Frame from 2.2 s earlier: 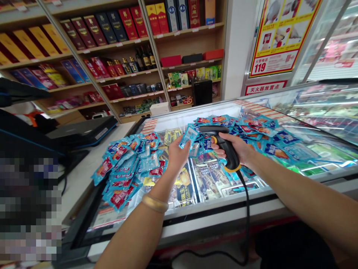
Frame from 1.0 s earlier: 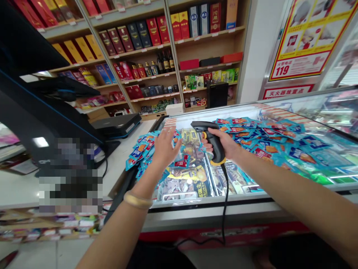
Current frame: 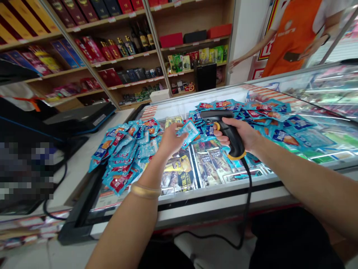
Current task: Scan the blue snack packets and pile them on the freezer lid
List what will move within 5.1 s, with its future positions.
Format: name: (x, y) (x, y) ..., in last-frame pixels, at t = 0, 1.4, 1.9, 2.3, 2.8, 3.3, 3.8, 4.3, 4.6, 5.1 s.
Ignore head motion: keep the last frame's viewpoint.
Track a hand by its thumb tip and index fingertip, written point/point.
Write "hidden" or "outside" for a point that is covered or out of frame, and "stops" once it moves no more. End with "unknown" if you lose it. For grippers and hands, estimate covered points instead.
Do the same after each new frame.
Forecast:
black and yellow barcode scanner: (229, 131) (216, 131) (159, 144) (162, 142) (227, 123) (229, 126) (229, 128) (226, 139) (226, 138) (195, 130)
blue snack packet: (189, 133) (169, 121) hidden hidden hidden hidden hidden hidden hidden hidden
blue snack packet: hidden hidden hidden hidden (190, 123) (190, 123) (185, 131) (183, 130) (183, 129) (130, 112)
left hand: (186, 135)/(184, 131) (166, 125)/(169, 120) (121, 146)/(119, 136) (119, 141)/(115, 130) (196, 130)/(186, 117) (198, 139)/(193, 125) (182, 122)/(187, 118) (175, 121)/(182, 117) (176, 121)/(182, 117) (133, 109)/(133, 105)
right hand: (219, 120)/(217, 126) (205, 121)/(205, 128) (149, 134)/(147, 142) (154, 133)/(152, 140) (218, 112)/(216, 119) (221, 115)/(220, 120) (219, 118)/(217, 124) (211, 130)/(214, 138) (213, 129)/(215, 137) (184, 119)/(184, 126)

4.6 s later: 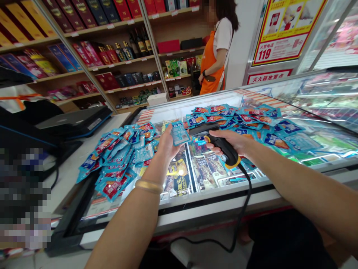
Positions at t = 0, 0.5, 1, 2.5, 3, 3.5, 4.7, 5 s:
black and yellow barcode scanner: (220, 142) (190, 134) (157, 147) (225, 127) (224, 131) (223, 130) (161, 146) (185, 134)
blue snack packet: (179, 133) (126, 117) hidden hidden hidden hidden hidden hidden
blue snack packet: hidden hidden hidden (195, 129) (189, 124) (192, 125) hidden hidden
left hand: (172, 125)/(178, 121) (128, 114)/(129, 109) (122, 140)/(116, 133) (196, 130)/(196, 125) (185, 123)/(188, 130) (189, 125)/(190, 134) (128, 143)/(125, 134) (149, 134)/(145, 121)
right hand: (208, 133)/(209, 141) (179, 123)/(179, 130) (148, 138)/(147, 145) (218, 116)/(216, 122) (215, 120)/(213, 126) (214, 120)/(214, 128) (153, 135)/(152, 143) (178, 124)/(176, 130)

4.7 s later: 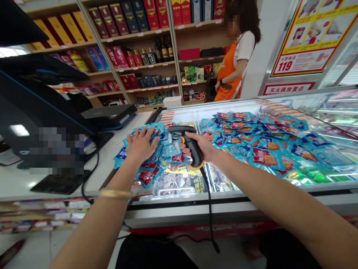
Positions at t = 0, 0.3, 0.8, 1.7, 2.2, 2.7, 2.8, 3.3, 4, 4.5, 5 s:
black and yellow barcode scanner: (190, 143) (213, 134) (244, 133) (240, 143) (241, 142) (228, 135) (217, 134) (191, 139) (253, 130) (249, 134) (250, 135)
blue snack packet: hidden hidden (211, 137) (204, 138) (204, 138) (178, 121) (162, 117) hidden hidden hidden hidden
left hand: (157, 137)/(153, 129) (178, 131)/(174, 120) (204, 143)/(209, 133) (211, 141)/(209, 139) (212, 141)/(210, 140) (183, 122)/(181, 118) (167, 119)/(162, 113) (155, 134)/(150, 127) (219, 139)/(212, 125) (211, 138)/(211, 133) (213, 131)/(206, 130)
right hand: (183, 133)/(182, 140) (207, 125)/(206, 130) (238, 124)/(235, 128) (230, 133)/(230, 141) (230, 133)/(229, 141) (218, 124)/(217, 131) (207, 123)/(207, 130) (183, 129)/(182, 135) (246, 119)/(244, 125) (242, 124)/(240, 129) (241, 125)/(238, 131)

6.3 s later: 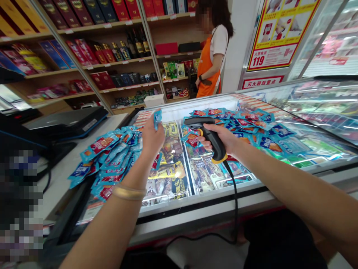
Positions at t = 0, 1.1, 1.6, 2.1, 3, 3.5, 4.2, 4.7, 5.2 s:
black and yellow barcode scanner: (211, 136) (198, 131) (223, 133) (223, 134) (223, 137) (222, 136) (221, 136) (170, 139) (172, 139)
blue snack packet: hidden hidden (196, 140) (179, 131) (184, 131) (186, 133) (183, 131) hidden hidden
left hand: (161, 124)/(163, 116) (162, 133)/(158, 115) (201, 146)/(196, 138) (179, 131)/(177, 132) (190, 133)/(182, 133) (189, 134)/(181, 131) (184, 134)/(178, 131) (128, 141)/(124, 133) (132, 136)/(126, 124)
right hand: (201, 126)/(201, 133) (188, 120)/(188, 128) (216, 122)/(215, 128) (215, 124)/(214, 130) (213, 127)/(213, 135) (214, 126)/(212, 134) (212, 125)/(210, 133) (161, 129)/(160, 136) (165, 129)/(164, 136)

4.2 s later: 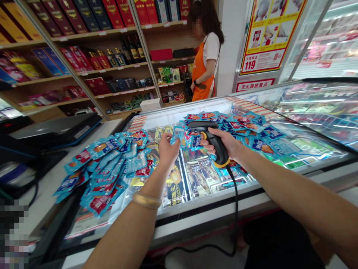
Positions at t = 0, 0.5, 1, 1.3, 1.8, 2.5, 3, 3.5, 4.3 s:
black and yellow barcode scanner: (214, 140) (163, 145) (166, 145) (209, 130) (226, 133) (228, 133) (226, 141) (225, 141) (179, 155)
blue snack packet: hidden hidden hidden hidden (202, 143) (194, 135) (191, 137) (192, 138) (132, 147)
left hand: (178, 139)/(172, 136) (121, 148)/(117, 140) (125, 142)/(119, 130) (182, 139)/(176, 121) (202, 149)/(201, 137) (195, 139)/(192, 141) (192, 141)/(192, 141) (191, 141)/(191, 142) (143, 155)/(144, 147)
right hand: (205, 130)/(204, 138) (154, 135)/(153, 142) (158, 135)/(157, 142) (201, 120)/(200, 127) (219, 124)/(218, 129) (220, 125)/(218, 130) (217, 131)/(215, 139) (216, 132)/(215, 139) (169, 144)/(169, 153)

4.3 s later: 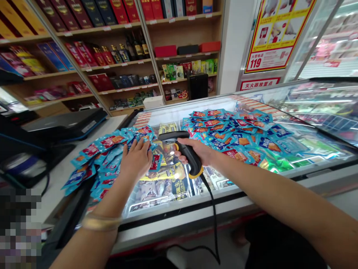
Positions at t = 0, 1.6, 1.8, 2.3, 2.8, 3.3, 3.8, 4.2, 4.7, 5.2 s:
black and yellow barcode scanner: (186, 151) (248, 130) (248, 130) (244, 138) (243, 139) (224, 136) (195, 144) (232, 128) (253, 128) (254, 130)
blue snack packet: (140, 142) (144, 149) (144, 149) (144, 149) (144, 149) hidden hidden hidden hidden hidden
blue snack packet: hidden (221, 137) (208, 129) (203, 131) (204, 130) (166, 118) hidden hidden hidden hidden
blue snack packet: hidden (231, 158) (231, 158) (231, 158) (231, 158) (231, 158) (231, 158) (231, 158) (233, 156) (207, 134)
left hand: (149, 151)/(150, 142) (213, 136)/(214, 137) (203, 129)/(201, 133) (207, 135)/(205, 135) (206, 135)/(205, 135) (164, 126)/(165, 116) (145, 147)/(140, 137) (184, 134)/(180, 123) (234, 168)/(230, 148) (204, 130)/(208, 132)
right hand: (176, 140)/(177, 149) (241, 120)/(238, 125) (241, 120)/(238, 125) (235, 128)/(233, 135) (233, 128)/(231, 136) (215, 125)/(213, 132) (185, 134)/(185, 142) (223, 116)/(222, 124) (246, 116)/(245, 123) (247, 119)/(243, 126)

